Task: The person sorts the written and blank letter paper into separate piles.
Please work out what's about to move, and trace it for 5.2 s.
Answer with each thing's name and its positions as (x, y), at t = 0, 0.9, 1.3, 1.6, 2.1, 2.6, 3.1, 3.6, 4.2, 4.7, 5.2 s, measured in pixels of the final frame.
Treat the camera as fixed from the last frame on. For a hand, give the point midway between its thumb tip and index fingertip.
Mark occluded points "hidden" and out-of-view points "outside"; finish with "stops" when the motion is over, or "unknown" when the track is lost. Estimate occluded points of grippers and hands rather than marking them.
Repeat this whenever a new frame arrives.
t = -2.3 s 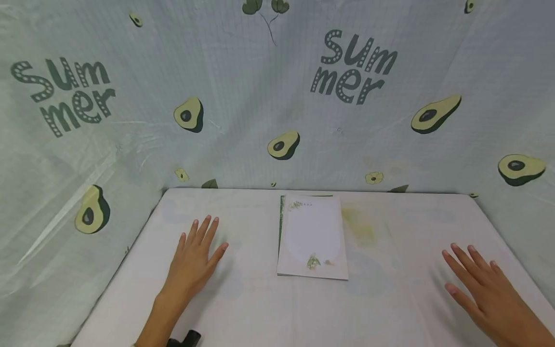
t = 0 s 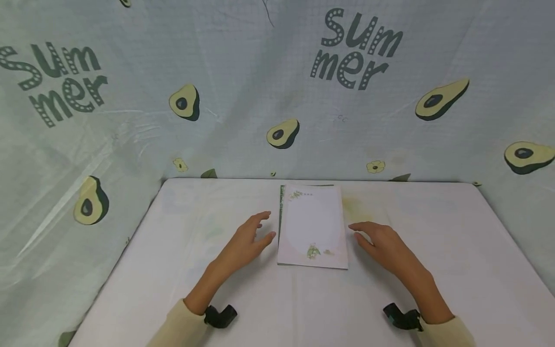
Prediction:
pink floral letter paper with writing: (312, 225) (312, 225) (308, 223) (308, 222) (310, 223) (311, 223) (310, 221) (310, 215) (313, 208) (323, 205) (328, 206)
left hand: (269, 223) (270, 217) (272, 215) (275, 217) (276, 219) (278, 217) (279, 215) (277, 210) (278, 205) (287, 203) (293, 203)
right hand: (349, 233) (343, 218) (334, 218) (332, 216) (333, 215) (333, 212) (334, 211) (333, 209) (341, 204) (351, 204) (357, 205)

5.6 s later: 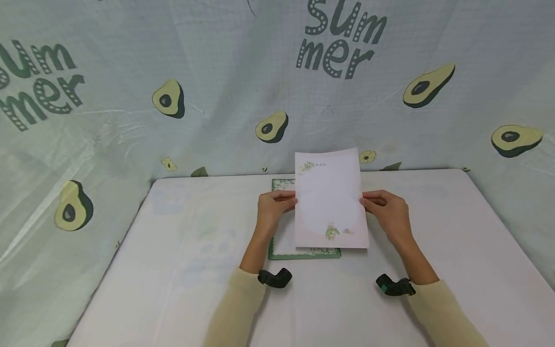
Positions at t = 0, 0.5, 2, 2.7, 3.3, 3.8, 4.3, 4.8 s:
pink floral letter paper with writing: (330, 200) (341, 200) (368, 203) (378, 203) (383, 203) (388, 209) stops
left hand: (294, 197) (303, 197) (330, 201) (339, 200) (343, 202) (349, 205) (350, 208) (353, 207)
right hand: (358, 198) (369, 198) (399, 201) (409, 201) (414, 201) (418, 205) stops

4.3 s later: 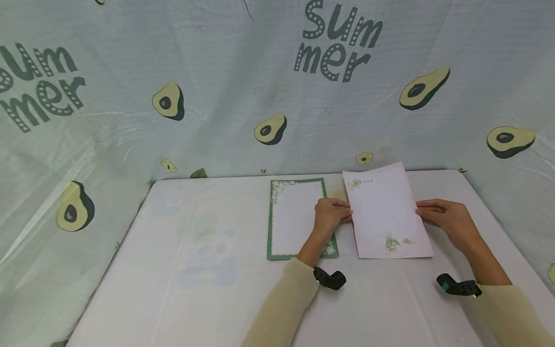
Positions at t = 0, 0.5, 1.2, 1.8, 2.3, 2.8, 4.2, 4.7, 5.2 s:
left hand: (348, 208) (351, 208) (347, 213) (297, 206) (267, 207) (262, 212) (269, 208) (268, 207) (261, 204)
right hand: (412, 207) (414, 209) (417, 210) (388, 204) (356, 207) (334, 210) (323, 207) (321, 205) (317, 200)

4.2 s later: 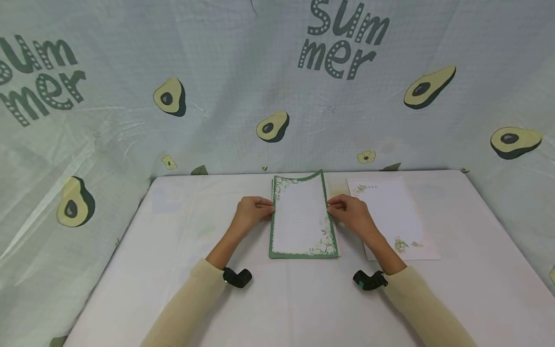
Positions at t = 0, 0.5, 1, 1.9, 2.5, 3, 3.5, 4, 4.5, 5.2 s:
green-bordered blank letter paper: (301, 216) (300, 215) (295, 209) (279, 204) (265, 207) (257, 208) (248, 210) (244, 211) (240, 212) (238, 216)
left hand: (271, 207) (269, 206) (262, 202) (244, 201) (231, 203) (223, 204) (213, 205) (208, 206) stops
right hand: (325, 206) (322, 204) (319, 200) (306, 197) (292, 201) (284, 202) (275, 206) (271, 206) (268, 207) (263, 209)

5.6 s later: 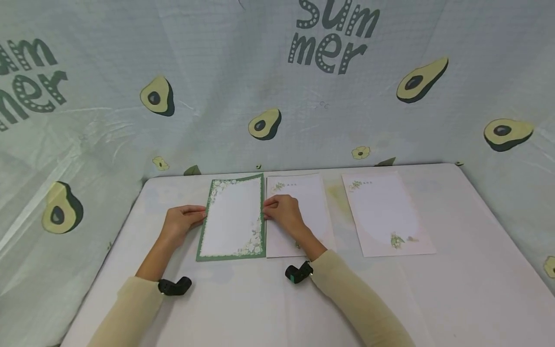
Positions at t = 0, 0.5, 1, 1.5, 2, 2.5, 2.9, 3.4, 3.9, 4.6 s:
pink floral letter paper with writing: (297, 214) (297, 214) (297, 214) (297, 214) (297, 214) (299, 215) (299, 215) (299, 216) (297, 207) (301, 201)
left hand: (202, 210) (196, 215) (216, 212) (245, 212) (262, 212) (266, 213) (265, 214) (268, 208) (264, 203) (267, 198)
right hand: (259, 208) (269, 204) (300, 201) (323, 204) (327, 206) (326, 208) (323, 206) (322, 205) (322, 199) (327, 193)

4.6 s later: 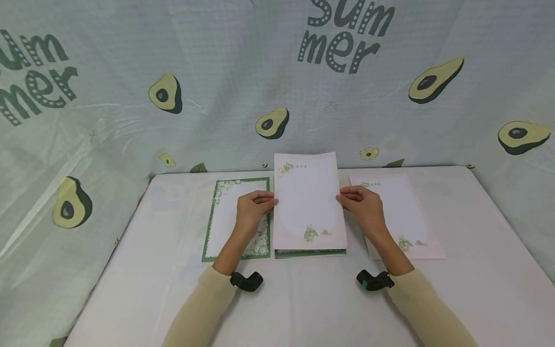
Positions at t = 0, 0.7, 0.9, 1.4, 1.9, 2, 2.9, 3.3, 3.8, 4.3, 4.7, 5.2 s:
pink floral letter paper with writing: (308, 201) (311, 198) (314, 197) (325, 198) (338, 198) (340, 198) (369, 203) (378, 204) (383, 203) (387, 202) (393, 205) (392, 206)
left hand: (273, 197) (276, 196) (278, 195) (290, 196) (301, 195) (303, 197) (330, 201) (339, 200) (344, 202) (349, 202) (354, 204) (355, 204)
right hand: (334, 194) (339, 191) (342, 191) (353, 190) (367, 192) (369, 192) (399, 198) (408, 199) (412, 196) (416, 195) stops

